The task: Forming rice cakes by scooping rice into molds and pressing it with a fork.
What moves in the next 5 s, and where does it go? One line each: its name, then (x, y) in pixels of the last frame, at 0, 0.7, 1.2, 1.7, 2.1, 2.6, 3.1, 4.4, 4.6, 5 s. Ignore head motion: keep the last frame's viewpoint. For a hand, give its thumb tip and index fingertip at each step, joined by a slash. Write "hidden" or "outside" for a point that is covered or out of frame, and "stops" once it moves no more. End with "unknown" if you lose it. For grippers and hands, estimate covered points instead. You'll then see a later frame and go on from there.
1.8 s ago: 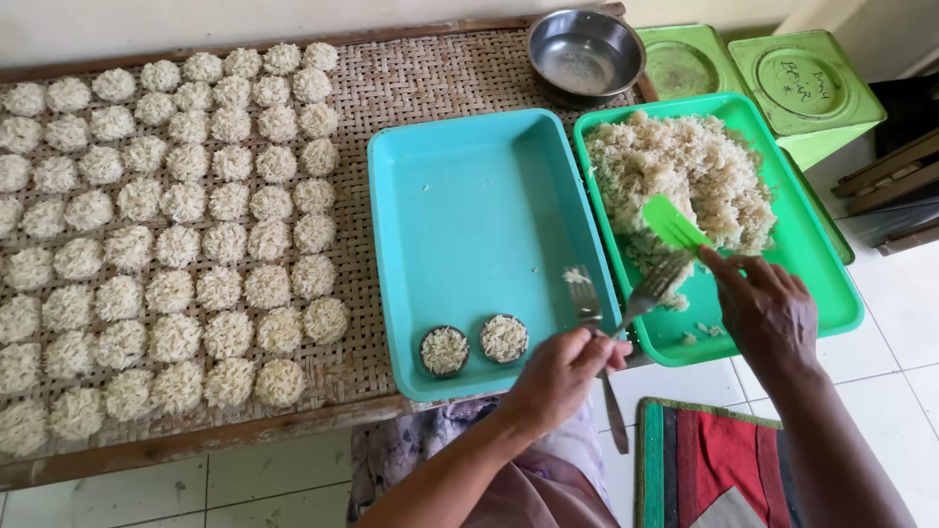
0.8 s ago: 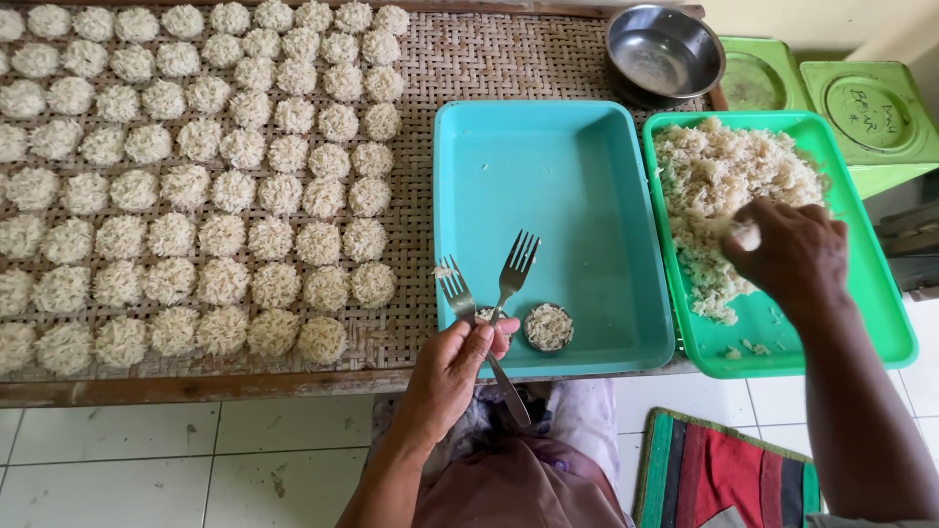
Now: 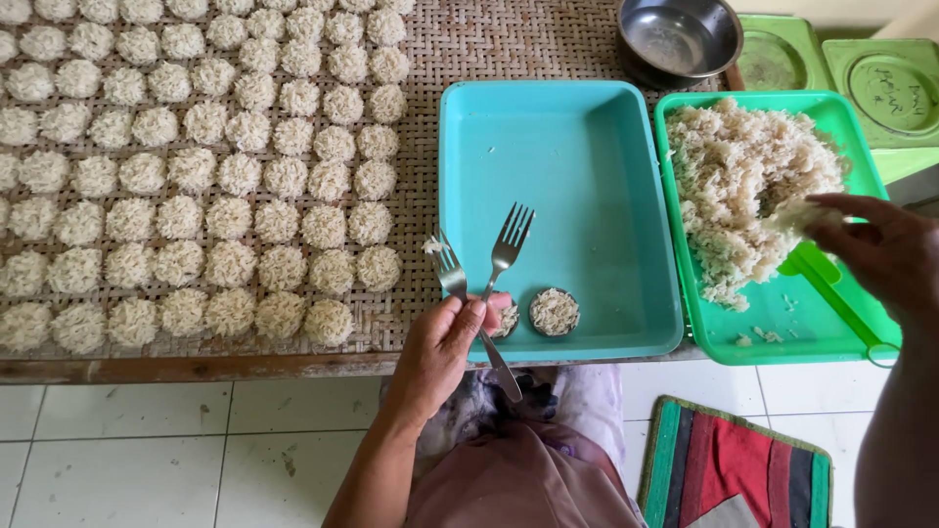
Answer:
metal fork: (472, 314) (450, 311) (443, 311) (449, 312) (458, 308) (468, 309) (464, 308) (461, 308) (460, 309) (450, 308)
metal fork: (489, 287) (464, 278) (459, 284) (466, 285) (473, 277) (483, 281) (482, 283) (476, 281) (476, 281) (468, 279)
clump of sticky rice: (801, 219) (629, 298) (550, 304) stops
clump of sticky rice: hidden hidden hidden hidden hidden hidden hidden (831, 223) (834, 219) (809, 218)
left hand: (482, 307)/(493, 330) (458, 302)/(481, 296) (452, 297)/(474, 317) (462, 299)/(481, 317) (466, 302)/(477, 322) (478, 303)/(484, 326) (474, 302)/(486, 319) (469, 302)/(488, 305) (468, 301)/(487, 305) (460, 299)/(480, 303)
right hand: (817, 233)/(817, 202) (645, 304)/(617, 289) (560, 310)/(558, 300) (557, 316)/(555, 318) (765, 247)/(754, 231) (743, 233)/(751, 221) (725, 267)/(734, 231) (851, 233)/(852, 195) (877, 215)/(853, 195) (838, 214)/(837, 204)

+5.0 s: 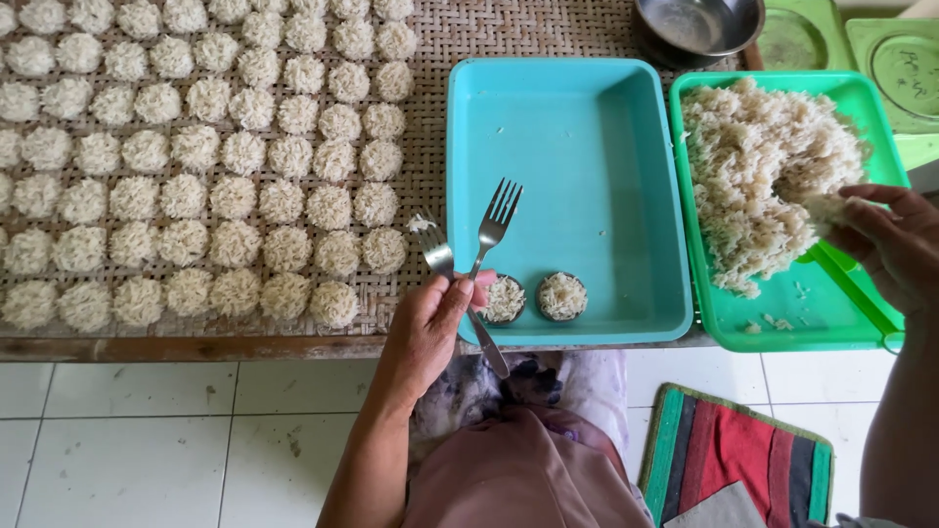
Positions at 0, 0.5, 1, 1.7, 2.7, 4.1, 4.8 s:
metal fork: (458, 295) (455, 295) (436, 293) (416, 299) (418, 299) (429, 305) (459, 323)
metal fork: (477, 265) (471, 265) (452, 263) (429, 270) (432, 270) (445, 279) (472, 306)
clump of sticky rice: (826, 211) (847, 216) (784, 203) (498, 292) stops
left hand: (468, 286)/(488, 290) (463, 286)/(483, 286) (444, 284)/(468, 280) (424, 287)/(445, 305) (427, 286)/(448, 304) (435, 296)/(450, 316) (462, 325)/(467, 343)
right hand: (857, 208)/(856, 197) (888, 209)/(869, 196) (819, 187)/(803, 180) (493, 285)/(486, 285) (512, 282)/(498, 279) (508, 287)/(491, 286) (515, 286)/(511, 273)

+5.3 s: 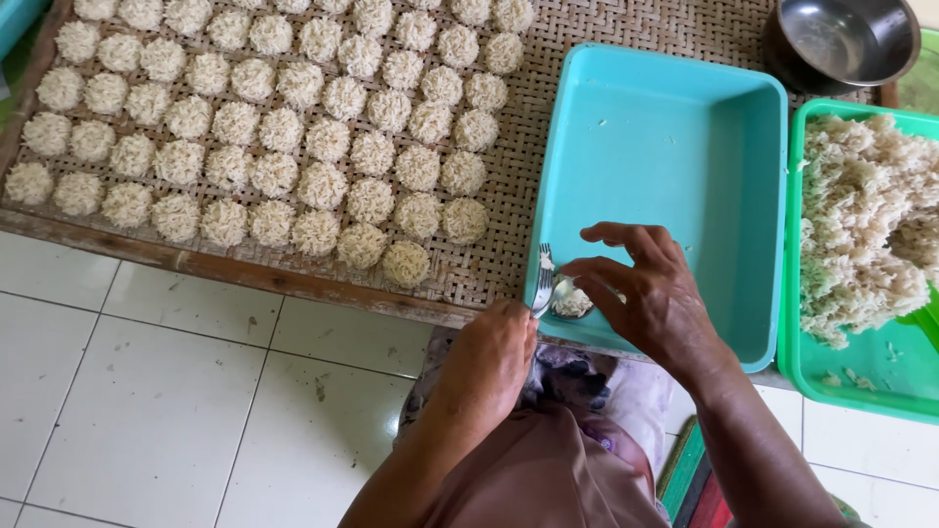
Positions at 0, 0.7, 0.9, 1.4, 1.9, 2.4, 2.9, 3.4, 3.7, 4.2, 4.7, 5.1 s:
metal fork: (536, 312) (487, 308) (511, 300) (693, 296) (800, 337) (740, 322) (735, 331) (748, 339) (749, 335) (732, 330) (736, 333) (765, 326)
metal fork: (543, 309) (503, 309) (534, 284) (614, 301) (587, 321) (594, 309) (600, 315) (604, 316) (608, 321) (596, 313) (607, 318) (595, 317)
left hand: (531, 322)/(526, 330) (504, 327)/(472, 350) (530, 306)/(535, 313) (606, 319)/(605, 307) (568, 338)/(578, 316) (573, 327)/(587, 305) (580, 327)/(595, 311) (586, 325)/(600, 309) (587, 335)/(602, 315) (580, 328)/(589, 308) (590, 325)/(603, 312) (575, 326)/(591, 312)
right hand: (578, 276)/(569, 270) (586, 285)/(603, 286) (619, 291)/(606, 259) (737, 336)/(738, 328) (844, 361)/(863, 348) (757, 344)/(765, 335) (755, 357)/(762, 345) (772, 362)/(776, 356) (781, 351)/(785, 341) (797, 340)/(790, 334) (785, 346)/(784, 337) (832, 345)/(822, 332)

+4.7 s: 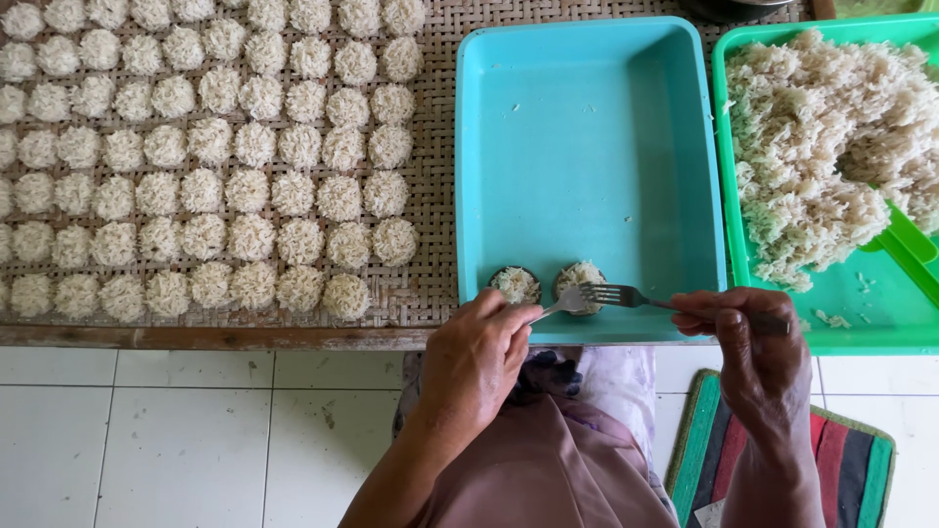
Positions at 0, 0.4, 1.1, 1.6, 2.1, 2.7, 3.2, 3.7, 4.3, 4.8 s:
metal fork: (675, 307) (701, 296) (667, 297) (686, 296) (660, 300) (676, 288) (662, 284) (639, 298) (653, 294) (645, 306)
metal fork: (536, 318) (525, 319) (519, 312) (521, 309) (531, 303) (495, 312) (483, 320) (496, 328) (502, 318) (518, 321)
left hand: (521, 329)/(530, 313) (507, 332)/(519, 315) (505, 326)/(513, 307) (505, 321)/(515, 302) (518, 314)/(529, 298) (488, 324)/(494, 303) (477, 333)/(483, 315) (487, 338)/(491, 320) (494, 329)/(500, 313) (510, 330)/(521, 314)
right hand: (725, 313)/(726, 302) (768, 308)/(762, 292) (717, 307)/(716, 297) (737, 309)/(738, 307) (689, 316)/(691, 309) (744, 282)/(741, 285) (726, 273)/(718, 272) (667, 298)/(673, 296) (689, 300)/(684, 297) (677, 322)/(671, 312)

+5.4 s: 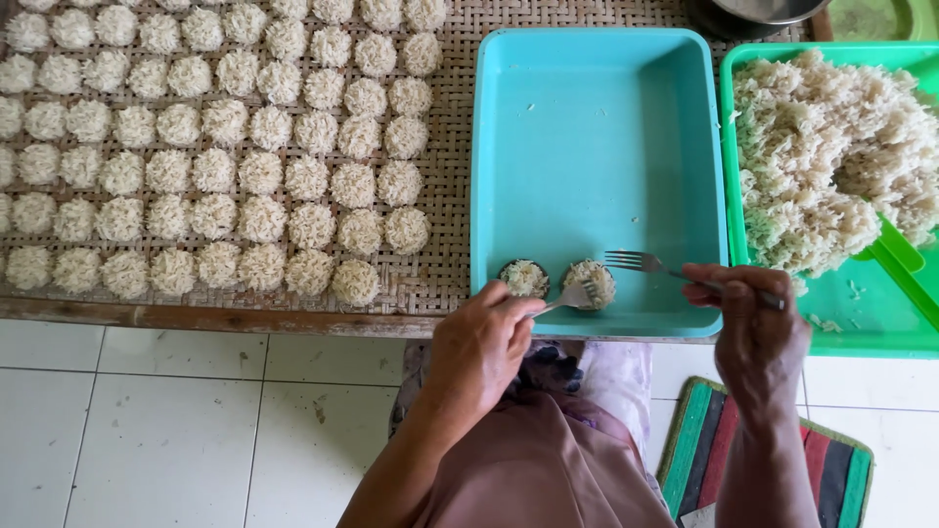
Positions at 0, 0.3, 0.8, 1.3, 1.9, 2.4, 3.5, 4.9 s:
metal fork: (690, 279) (682, 289) (680, 307) (663, 307) (655, 312) (671, 313) (659, 305) (666, 304)
metal fork: (537, 312) (510, 322) (530, 320) (533, 321) (536, 322) (536, 322) (519, 314) (547, 307)
left hand: (526, 321)/(532, 307) (499, 332)/(506, 317) (516, 331)/(524, 314) (519, 329)/(528, 317) (520, 327)/(528, 315) (521, 327)/(531, 315) (508, 325)/(517, 306) (535, 314)/(542, 299)
right hand: (737, 278)/(727, 277) (731, 294)/(722, 292) (730, 315)/(721, 311) (698, 317)/(700, 317) (730, 398)/(731, 395) (733, 361)/(734, 360) (693, 322)/(695, 319) (701, 316)/(703, 316)

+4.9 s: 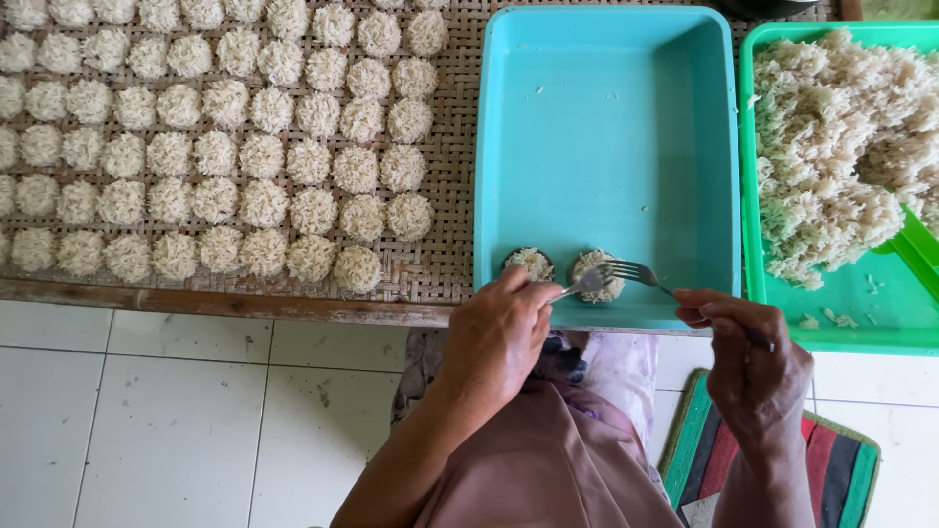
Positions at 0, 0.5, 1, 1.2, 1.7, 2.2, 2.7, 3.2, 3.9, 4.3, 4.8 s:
metal fork: (681, 296) (696, 285) (734, 308) (704, 296) (695, 288) (684, 289) (645, 290) (608, 290) (612, 274) (601, 286) (607, 284)
metal fork: (555, 298) (555, 313) (557, 304) (557, 307) (521, 303) (529, 297) (458, 299) (470, 312) (460, 310) (475, 310) (479, 307)
left hand: (542, 305)/(549, 290) (540, 319)/(549, 307) (540, 315)/(554, 294) (543, 317)/(557, 298) (501, 313)/(512, 299) (511, 313)/(523, 291) (445, 314)/(450, 295) (457, 329)/(462, 309) (445, 332)/(454, 307) (463, 323)/(470, 305) (466, 321)/(470, 306)
right hand: (717, 309)/(720, 309) (747, 292)/(749, 289) (807, 318)/(798, 308) (765, 311)/(767, 309) (752, 290)/(742, 294) (728, 296)/(732, 299) (699, 311)/(695, 300) (647, 305)/(646, 298) (648, 285)/(649, 275) (639, 301)/(640, 292) (643, 290)/(644, 288)

